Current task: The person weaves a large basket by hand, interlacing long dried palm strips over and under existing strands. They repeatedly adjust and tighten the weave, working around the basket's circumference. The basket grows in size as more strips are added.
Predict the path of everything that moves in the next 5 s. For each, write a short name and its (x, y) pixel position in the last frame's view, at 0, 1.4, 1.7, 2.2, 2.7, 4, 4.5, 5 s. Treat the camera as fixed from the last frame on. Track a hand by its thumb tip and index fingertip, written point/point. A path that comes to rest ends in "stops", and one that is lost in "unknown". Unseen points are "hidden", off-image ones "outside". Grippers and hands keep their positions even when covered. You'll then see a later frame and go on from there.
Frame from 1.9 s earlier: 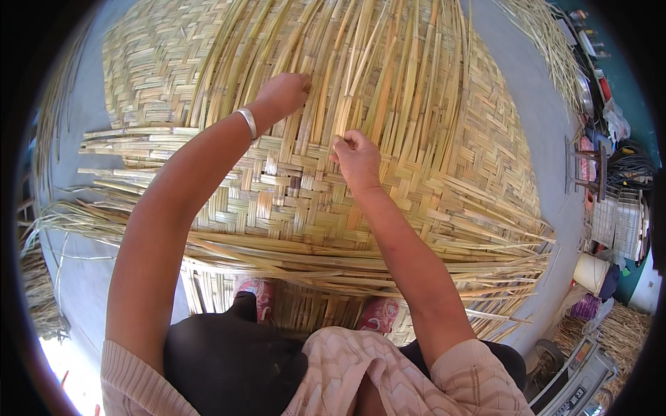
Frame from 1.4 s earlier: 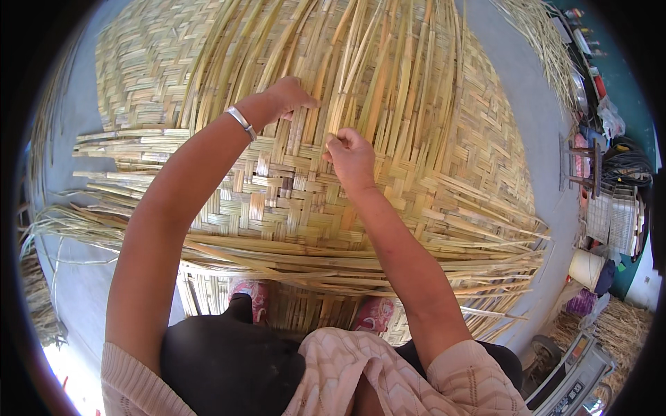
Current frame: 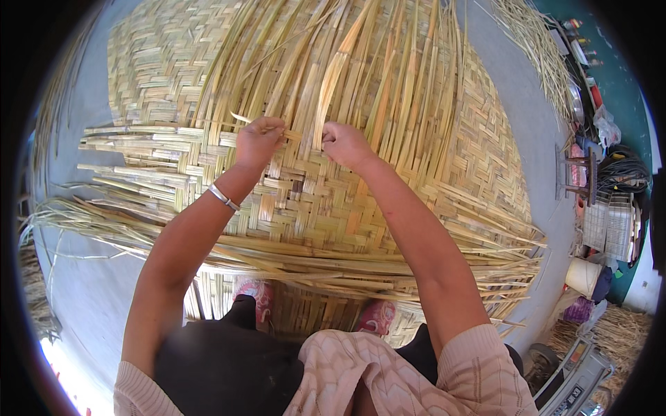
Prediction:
long pale dried palm strip: (295, 135) (294, 106) (306, 100) (292, 104) (276, 121) (230, 125) (213, 125) (248, 98)
left hand: (280, 128)/(283, 123) (276, 107)/(275, 99) (282, 116)/(274, 108) (278, 109)/(285, 107) (276, 109)/(277, 99) (193, 117)/(194, 106) (184, 117)/(187, 111) (235, 105)/(233, 97)
right hand: (326, 145)/(326, 143) (292, 133)/(299, 139) (296, 132)/(301, 141) (286, 132)/(291, 130) (283, 133)/(286, 133) (284, 137)/(285, 131) (239, 136)/(244, 129) (245, 125)/(254, 128)

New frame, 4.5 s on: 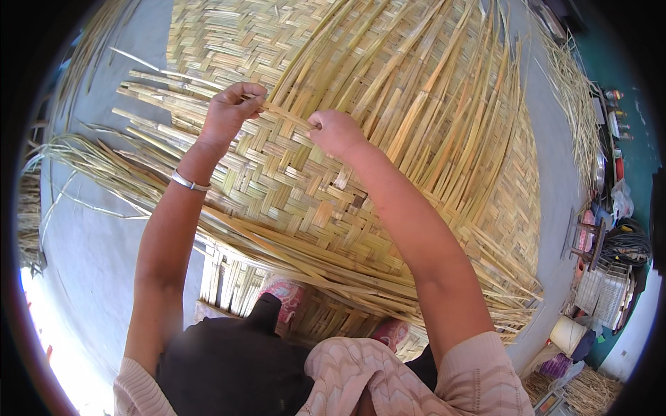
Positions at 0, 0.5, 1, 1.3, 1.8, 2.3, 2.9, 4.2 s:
long pale dried palm strip: (286, 114) (330, 100) (341, 100) (322, 102) (298, 114) (291, 117) (273, 108) (301, 83)
left hand: (261, 97)/(264, 91) (311, 101)/(309, 92) (322, 106)/(313, 100) (320, 107)/(321, 103) (289, 101)/(295, 96) (273, 105)/(274, 102) (256, 98)/(258, 94) (280, 76)/(278, 61)
right hand: (309, 134)/(313, 127) (319, 125)/(326, 131) (324, 120)/(328, 131) (313, 125)/(319, 123) (313, 127)/(316, 126) (323, 141)/(322, 125) (284, 116)/(285, 107) (283, 107)/(288, 110)

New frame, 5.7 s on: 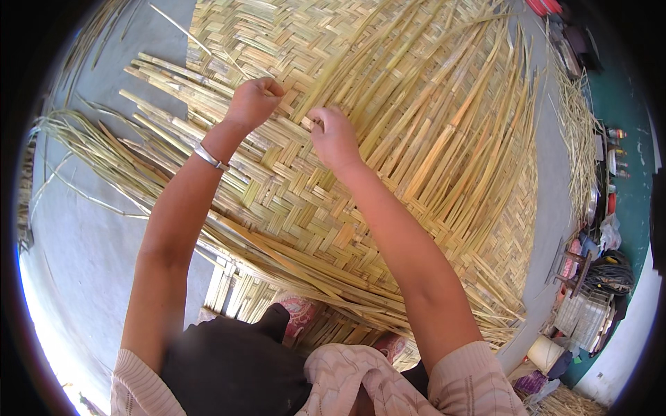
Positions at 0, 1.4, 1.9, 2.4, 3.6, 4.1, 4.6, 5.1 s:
long pale dried palm strip: (291, 112) (331, 147) hidden hidden hidden hidden hidden hidden
long flat yellow palm strip: hidden hidden (382, 300) (394, 302) (493, 337) (521, 239) (530, 2) (441, 175)
left hand: (277, 98)/(277, 94) (296, 155)/(301, 131) (340, 280)/(340, 270) (343, 278)/(332, 274) unknown
right hand: (316, 126)/(311, 118) (452, 320)/(449, 313) (427, 315)/(423, 310) (437, 316)/(423, 315) (530, 324)/(530, 310) (602, 291)/(612, 286) (622, 289)/(623, 277) (460, 223)/(452, 221)

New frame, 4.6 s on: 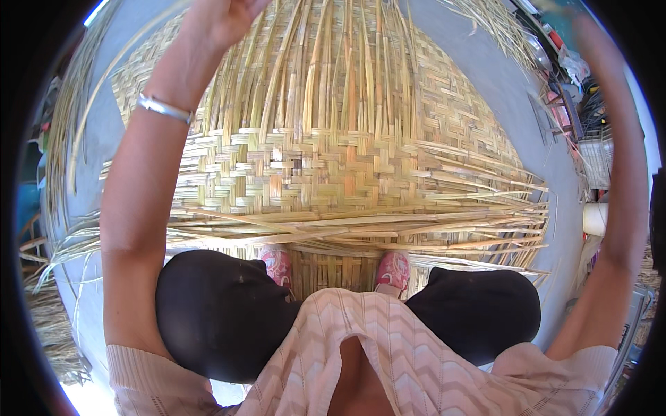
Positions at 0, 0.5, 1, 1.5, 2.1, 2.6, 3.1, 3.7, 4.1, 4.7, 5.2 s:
long flat yellow palm strip: (177, 10) (291, 94) (336, 77) (335, 74) (320, 64) (328, 60) (330, 61) (332, 62) (340, 62) (342, 65) (326, 96)
bunch of golden palm strips: hidden hidden hidden hidden (278, 105) (281, 108) (280, 106) (295, 84) (299, 83) (298, 74) (301, 67)
left hand: outside (236, 79)/(247, 77) (276, 104)/(268, 101) (262, 99)/(260, 97) (281, 88)/(274, 90) (288, 90)/(280, 92) (282, 85)/(279, 88) (312, 69)/(308, 79) (318, 63)/(318, 76) (312, 57)/(320, 70) (302, 57)/(303, 50)
right hand: (556, 37)/(549, 31) (334, 112)/(342, 120) (338, 93)/(335, 101) (333, 80)/(329, 88) (321, 74)/(323, 79) (324, 72)/(322, 77) (325, 71)/(329, 76) (329, 70)/(326, 76) (341, 63)/(332, 69) (337, 72)/(335, 74) (327, 100)/(324, 96)

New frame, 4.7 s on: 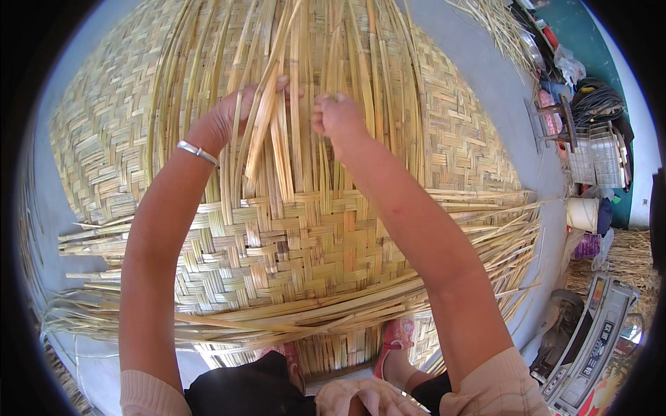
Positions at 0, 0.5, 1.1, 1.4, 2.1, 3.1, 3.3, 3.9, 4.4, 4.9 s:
long flat yellow palm strip: (328, 88) (307, 135) (255, 125) (261, 158) (225, 161) (230, 163) (238, 165) (264, 157) (265, 158) (267, 179)
bunch of golden palm strips: (265, 112) (270, 99) (249, 133) (249, 133) (249, 133) (249, 133) (249, 133) (249, 133) (249, 133) hidden
left hand: (285, 80)/(295, 95) (270, 80)/(269, 65) (141, 100)/(152, 100) (152, 159)/(155, 159) (159, 163)/(166, 164) (141, 177)/(155, 180) (207, 171)/(216, 177) (236, 162)/(232, 167) (243, 171)/(236, 171) (214, 165)/(208, 159)
right hand: (322, 101)/(318, 101) (310, 144)/(304, 133) (313, 149)/(314, 157) (312, 159)/(321, 164) (323, 147)/(343, 156) (311, 155)/(332, 160) (311, 156)/(331, 158) (307, 152)/(326, 154) (305, 152)/(321, 152) (309, 175)/(327, 176)

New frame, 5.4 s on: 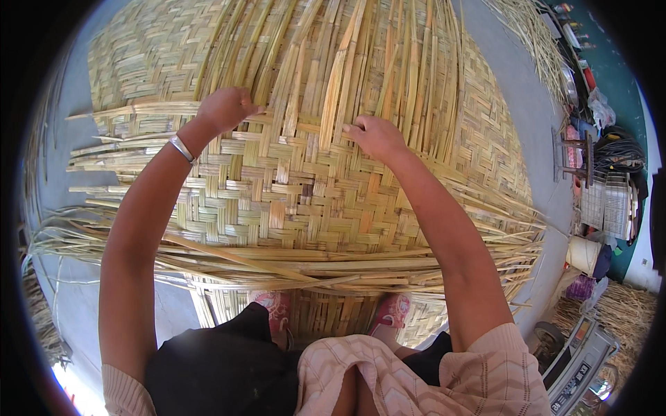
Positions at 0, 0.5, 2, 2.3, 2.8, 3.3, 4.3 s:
long flat yellow palm strip: (307, 126) (306, 126) (232, 102) (250, 89) (269, 84) (273, 89) (252, 106)
left hand: (259, 111)/(241, 113) (261, 120)/(246, 116) (212, 101)/(214, 108) (236, 83)/(238, 83) (259, 97)/(253, 91) (250, 96)/(253, 86) (202, 52)/(220, 53)
right hand: (346, 128)/(364, 139) (348, 135)/(356, 138) (252, 120)/(263, 119) (259, 115)/(267, 112) (265, 113)/(277, 106) (266, 113)/(280, 109) (257, 127)/(265, 113)

